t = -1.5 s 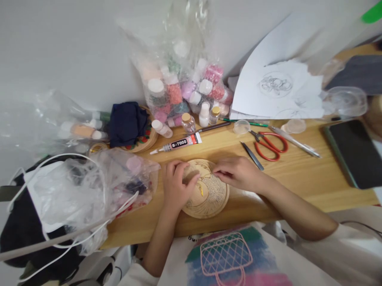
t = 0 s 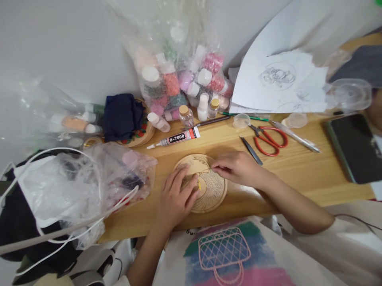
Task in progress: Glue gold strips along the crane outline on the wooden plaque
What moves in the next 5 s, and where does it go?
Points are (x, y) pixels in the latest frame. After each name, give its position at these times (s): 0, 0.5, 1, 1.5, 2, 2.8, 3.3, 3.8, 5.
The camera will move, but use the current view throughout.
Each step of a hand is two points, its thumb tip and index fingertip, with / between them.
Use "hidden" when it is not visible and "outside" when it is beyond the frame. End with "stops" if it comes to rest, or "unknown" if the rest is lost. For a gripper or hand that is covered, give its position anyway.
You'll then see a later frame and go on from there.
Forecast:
thin gold strip: (204, 172) (204, 171) (203, 171) (204, 172) (204, 172) (209, 168) (224, 154) (217, 153) (217, 153)
left hand: (195, 190)/(198, 178) (195, 190)/(198, 177) (197, 190)/(200, 177) (196, 188)/(200, 177) (196, 187)/(199, 176) (202, 192)/(201, 173) (204, 174)/(215, 160) (210, 175)/(217, 159) (209, 175)/(215, 160)
right hand: (214, 169)/(212, 172) (212, 170)/(211, 172) (213, 169)/(210, 172) (214, 167)/(209, 169) (215, 166)/(211, 168) (223, 171)/(217, 173) (234, 146)/(227, 147) (227, 149)/(217, 145) (226, 144)/(220, 143)

